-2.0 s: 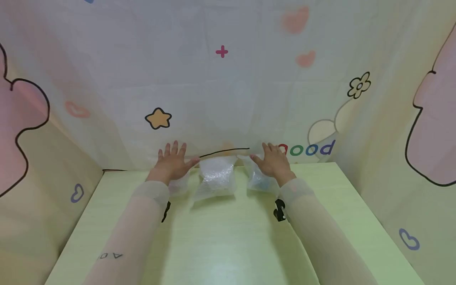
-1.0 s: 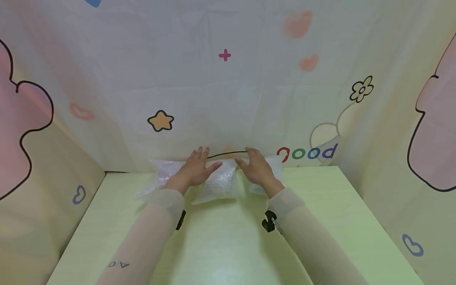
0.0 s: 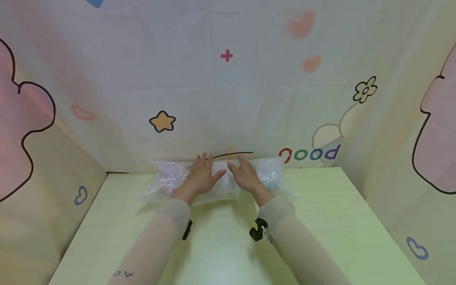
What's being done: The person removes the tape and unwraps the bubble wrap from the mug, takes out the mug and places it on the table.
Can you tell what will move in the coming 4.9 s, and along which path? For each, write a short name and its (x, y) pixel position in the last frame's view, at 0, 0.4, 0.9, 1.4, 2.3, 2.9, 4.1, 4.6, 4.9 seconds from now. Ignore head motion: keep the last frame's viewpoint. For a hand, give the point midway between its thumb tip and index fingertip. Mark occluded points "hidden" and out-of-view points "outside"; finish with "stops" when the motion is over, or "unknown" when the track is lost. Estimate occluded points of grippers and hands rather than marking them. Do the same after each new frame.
white mug in bubble wrap: (224, 182) (224, 182) (224, 179) (223, 178) (225, 186) (227, 192) (230, 213) (230, 219) (230, 222)
left hand: (222, 161) (222, 164) (218, 165) (218, 165) (219, 171) (221, 177) (223, 206) (222, 215) (221, 220)
right hand: (235, 158) (236, 162) (235, 165) (234, 166) (236, 170) (239, 174) (240, 192) (239, 198) (237, 200)

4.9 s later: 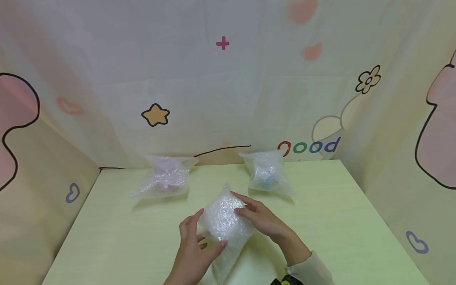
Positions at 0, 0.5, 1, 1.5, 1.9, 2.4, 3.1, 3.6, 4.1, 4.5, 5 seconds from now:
white mug in bubble wrap: (227, 222) (229, 225) (231, 229) (231, 230) (230, 230) (230, 231) (236, 232) stops
left hand: (218, 218) (220, 226) (219, 233) (220, 236) (215, 236) (215, 237) (241, 234) stops
right hand: (234, 197) (232, 199) (231, 202) (229, 204) (230, 203) (240, 204) (251, 222) (246, 222) stops

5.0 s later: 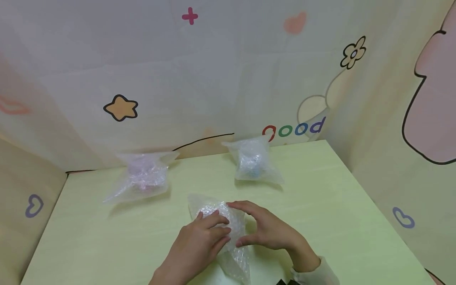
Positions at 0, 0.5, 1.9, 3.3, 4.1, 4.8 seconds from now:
left hand: (230, 230) (237, 224) (236, 223) stops

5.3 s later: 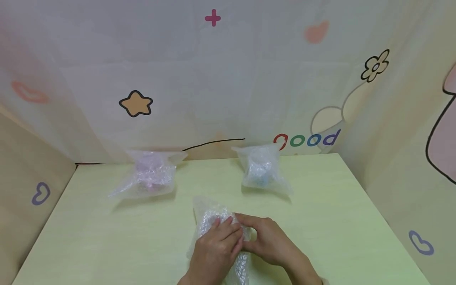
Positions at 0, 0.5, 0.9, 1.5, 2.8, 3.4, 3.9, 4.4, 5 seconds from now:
left hand: (243, 228) (244, 229) (243, 228) (244, 224) (241, 225) (241, 219) (238, 215) (225, 205) (200, 202)
right hand: (236, 225) (235, 225) (235, 225) (235, 225) (233, 225) (233, 226) (233, 226) (231, 226) (225, 222)

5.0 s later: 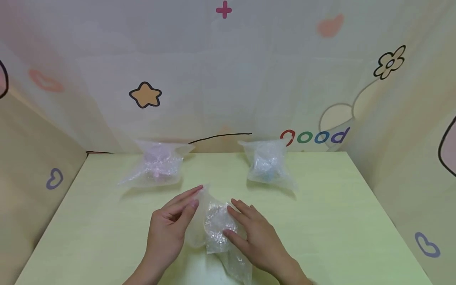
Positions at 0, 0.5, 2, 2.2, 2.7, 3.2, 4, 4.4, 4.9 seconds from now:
left hand: (205, 194) (184, 192) (173, 190) (173, 187) (169, 186) (164, 187) (153, 190) (151, 189) (147, 189)

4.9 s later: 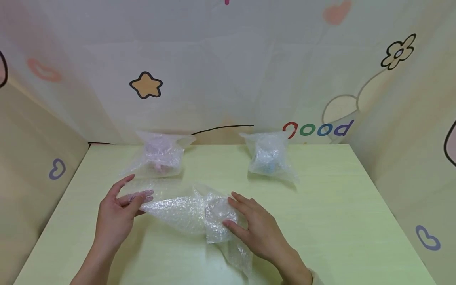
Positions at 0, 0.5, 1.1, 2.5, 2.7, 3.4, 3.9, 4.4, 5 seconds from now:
left hand: (149, 181) (145, 181) (149, 184) (160, 188) (158, 183) (201, 198) (223, 213) unknown
right hand: (229, 206) (230, 206) (230, 206) (232, 206) (232, 206) (232, 206) (234, 205) (244, 199) (256, 198)

